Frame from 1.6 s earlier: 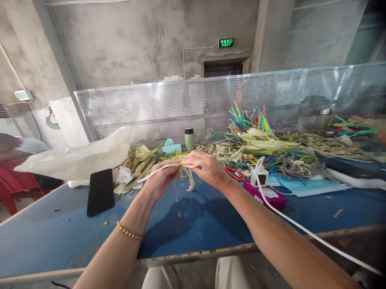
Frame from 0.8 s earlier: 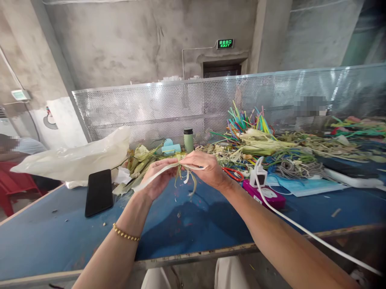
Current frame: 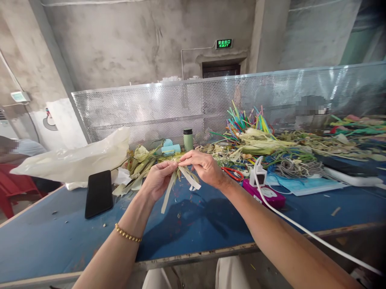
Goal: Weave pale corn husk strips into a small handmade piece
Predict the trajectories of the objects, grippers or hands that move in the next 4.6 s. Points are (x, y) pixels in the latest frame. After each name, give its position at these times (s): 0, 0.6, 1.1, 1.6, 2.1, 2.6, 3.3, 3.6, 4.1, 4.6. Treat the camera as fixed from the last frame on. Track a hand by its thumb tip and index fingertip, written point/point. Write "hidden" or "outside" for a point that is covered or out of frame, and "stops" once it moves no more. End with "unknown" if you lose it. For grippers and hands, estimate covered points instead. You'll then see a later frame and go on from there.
woven pale corn husk strips: (179, 166) (181, 167) (182, 176) (174, 168) (177, 170) (182, 166) (182, 167) (180, 168) (176, 171) (184, 170)
left hand: (181, 165)/(179, 167) (186, 168)/(184, 163) (187, 178)/(182, 184) (174, 165)/(171, 168) (177, 168)/(174, 171) (182, 168)/(182, 171) (183, 168)/(181, 173) (181, 167)/(177, 173) (177, 166)/(174, 172) (187, 176)/(183, 181)
right hand: (191, 162)/(178, 168) (182, 169)/(184, 172) (186, 174)/(185, 176) (179, 173)/(173, 172) (177, 169)/(176, 172) (182, 163)/(184, 171) (183, 163)/(185, 169) (181, 169)/(183, 173) (179, 171)/(178, 170) (184, 163)/(186, 166)

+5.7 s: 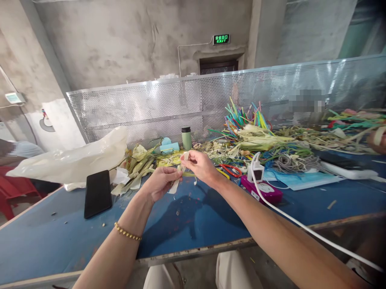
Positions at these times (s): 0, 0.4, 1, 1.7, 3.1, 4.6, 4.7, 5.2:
woven pale corn husk strips: (180, 169) (173, 171) (173, 175) (181, 170) stops
left hand: (186, 173)/(181, 179) (175, 167)/(172, 167) (176, 167)/(171, 171) (186, 175)/(181, 177) (187, 176)/(182, 176) (177, 176)/(175, 177) (179, 177)/(176, 177) (182, 175)/(179, 177)
right hand: (182, 162)/(182, 161) (176, 173)/(173, 176) (179, 178)/(174, 185) (184, 163)/(180, 163) (186, 161)/(183, 158) (181, 171)/(187, 176) (181, 171)/(187, 175) (181, 168)/(186, 172)

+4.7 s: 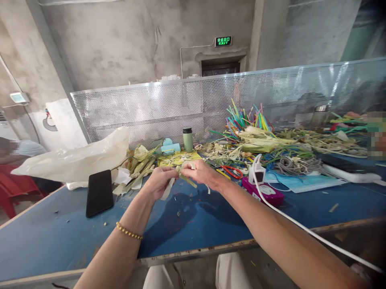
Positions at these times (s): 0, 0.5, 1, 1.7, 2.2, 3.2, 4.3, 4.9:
left hand: (180, 178)/(177, 178) (183, 176)/(180, 177) (186, 176)/(180, 180) (180, 172)/(177, 177) (180, 172)/(177, 176) (174, 171)/(174, 171) (186, 176)/(182, 182) (182, 176)/(181, 180)
right hand: (182, 171)/(188, 176) (182, 169)/(187, 173) (183, 168)/(189, 172) (188, 173)/(191, 176) (190, 170)/(191, 172) (185, 163)/(185, 166) (187, 171)/(189, 177) (188, 171)/(189, 177)

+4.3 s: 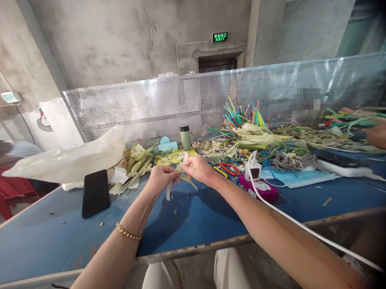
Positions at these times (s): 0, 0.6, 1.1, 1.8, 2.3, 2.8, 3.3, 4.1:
woven pale corn husk strips: (180, 169) (180, 169) (179, 169) (189, 179) (183, 171) (181, 167) (181, 168) (178, 167)
left hand: (182, 174)/(179, 179) (179, 174)/(178, 178) (181, 175)/(179, 180) (188, 187)/(186, 191) (186, 175)/(181, 179) (184, 170)/(178, 175) (187, 174)/(181, 178) (181, 166)/(178, 172)
right hand: (184, 169)/(186, 175) (185, 169)/(186, 175) (180, 162)/(181, 167) (181, 154)/(180, 157) (186, 150)/(189, 143) (182, 161)/(184, 166) (180, 167)/(182, 167) (178, 166)/(183, 171)

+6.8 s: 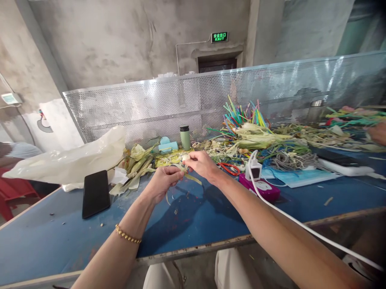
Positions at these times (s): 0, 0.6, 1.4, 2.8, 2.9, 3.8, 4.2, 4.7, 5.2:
woven pale corn husk strips: (184, 169) (181, 168) (174, 165) (176, 167) (176, 167) (178, 166) stops
left hand: (188, 173)/(185, 179) (187, 173)/(183, 179) (174, 163)/(173, 165) (178, 164)/(177, 169) (178, 164)/(176, 169) (184, 169)/(183, 172) (183, 169)/(180, 171) (183, 170)/(181, 171) (182, 164)/(179, 171)
right hand: (185, 162)/(187, 167) (178, 168)/(185, 171) (179, 163)/(187, 173) (179, 173)/(180, 174) (179, 173)/(181, 175) (181, 167)/(179, 168) (181, 165)/(182, 167) (179, 161)/(185, 168) (180, 163)/(181, 165)

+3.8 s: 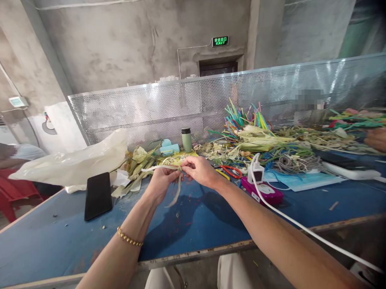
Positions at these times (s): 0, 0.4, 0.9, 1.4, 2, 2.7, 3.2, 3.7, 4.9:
right hand: (182, 169)/(180, 170) (182, 168)/(183, 169) (181, 164)/(186, 171) (181, 166)/(182, 168) (181, 162)/(184, 166) (181, 161)/(184, 165) (184, 159)/(186, 163) (180, 167)/(185, 170) (182, 167)/(184, 170)

